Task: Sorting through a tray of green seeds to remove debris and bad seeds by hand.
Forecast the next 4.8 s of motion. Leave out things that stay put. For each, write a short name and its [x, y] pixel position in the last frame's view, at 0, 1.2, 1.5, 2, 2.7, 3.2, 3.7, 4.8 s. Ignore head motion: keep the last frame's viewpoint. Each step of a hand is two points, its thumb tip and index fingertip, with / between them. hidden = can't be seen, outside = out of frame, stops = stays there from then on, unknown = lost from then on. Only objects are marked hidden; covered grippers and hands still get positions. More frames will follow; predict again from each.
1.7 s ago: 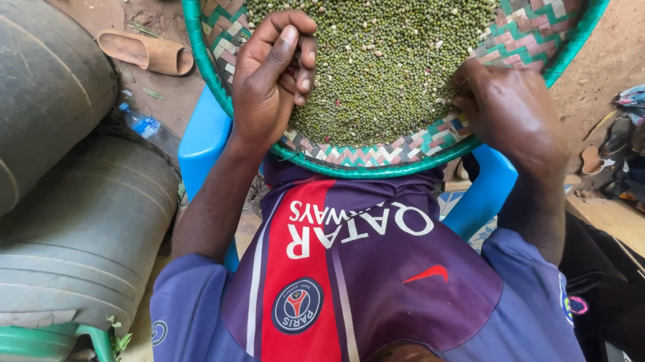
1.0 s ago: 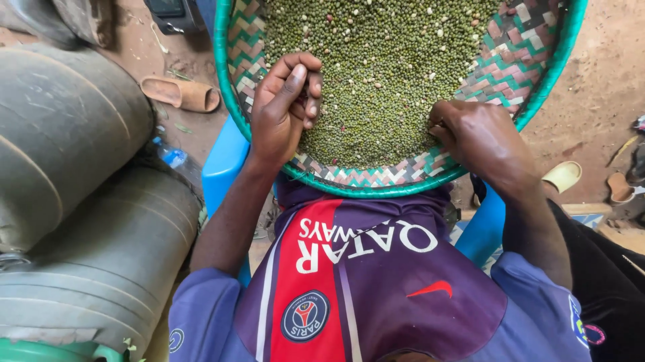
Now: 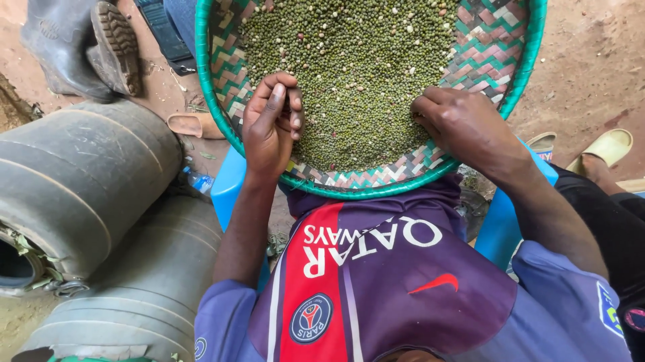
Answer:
handful of reddish and pale reject seeds: hidden [326, 116] [323, 116] [327, 111] [328, 111] [326, 107] [319, 97] hidden
left hand: [280, 88]/[291, 85] [315, 105]/[349, 91] [312, 103]/[346, 87] [320, 108]/[345, 85] [322, 112]/[345, 88] [321, 111]/[343, 90] [319, 103]/[340, 93] [289, 97]/[302, 120]
right hand: [417, 115]/[425, 115] [337, 116]/[344, 110] [342, 107]/[340, 102] [346, 109]/[353, 103] [330, 122]/[340, 121] [335, 130]/[338, 132] outside/[493, 40] [449, 113]/[449, 109]

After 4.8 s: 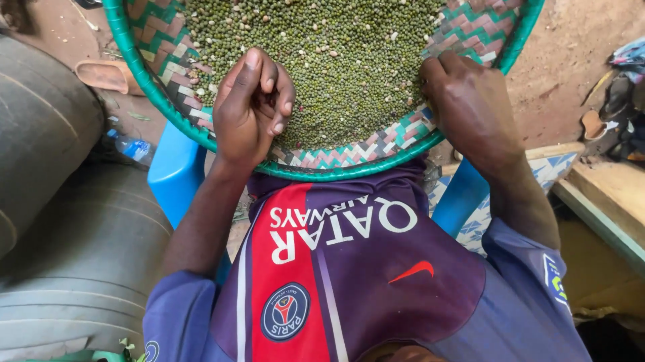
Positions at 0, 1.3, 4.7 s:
left hand: [254, 58]/[271, 88] [265, 64]/[296, 52] [365, 91]/[352, 106]
right hand: [430, 84]/[431, 81] [431, 62]/[428, 64] [300, 34]/[292, 36]

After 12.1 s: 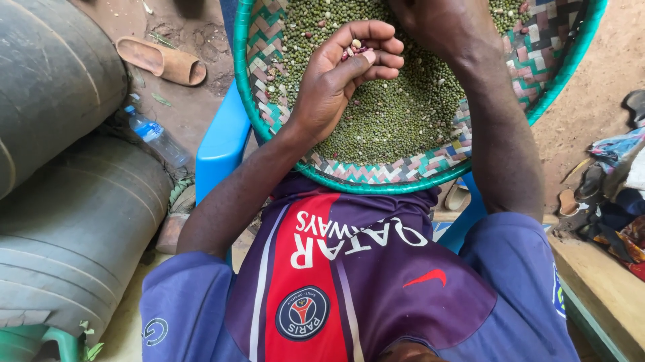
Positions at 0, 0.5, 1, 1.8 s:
handful of reddish and pale reject seeds: [355, 50] [345, 56] [330, 35] hidden
left hand: [374, 53]/[390, 33] [339, 22]/[374, 11] [337, 29]/[356, 11] outside/[189, 26]

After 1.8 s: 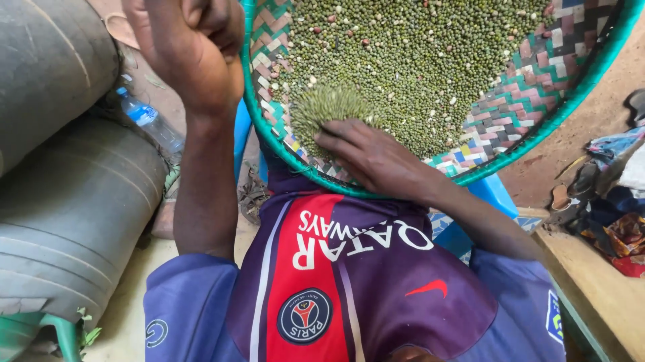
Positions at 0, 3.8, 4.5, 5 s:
left hand: outside/[191, 18] [236, 9]/[238, 35] [237, 62]/[238, 77] [241, 58]/[241, 75]
right hand: [335, 165]/[317, 139] [413, 132]/[404, 120] [413, 135]/[413, 133] [417, 129]/[418, 123]

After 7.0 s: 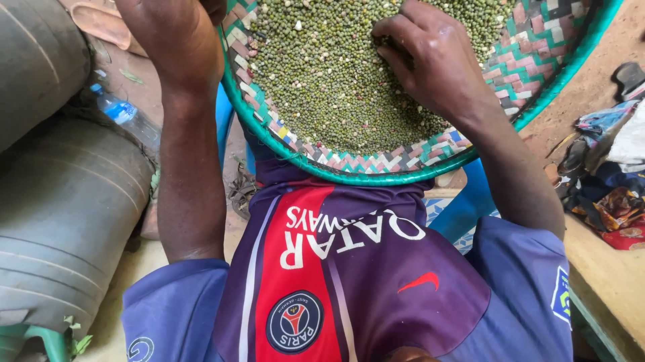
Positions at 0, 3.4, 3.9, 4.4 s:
left hand: [191, 44]/[193, 65] outside/[205, 18] outside outside

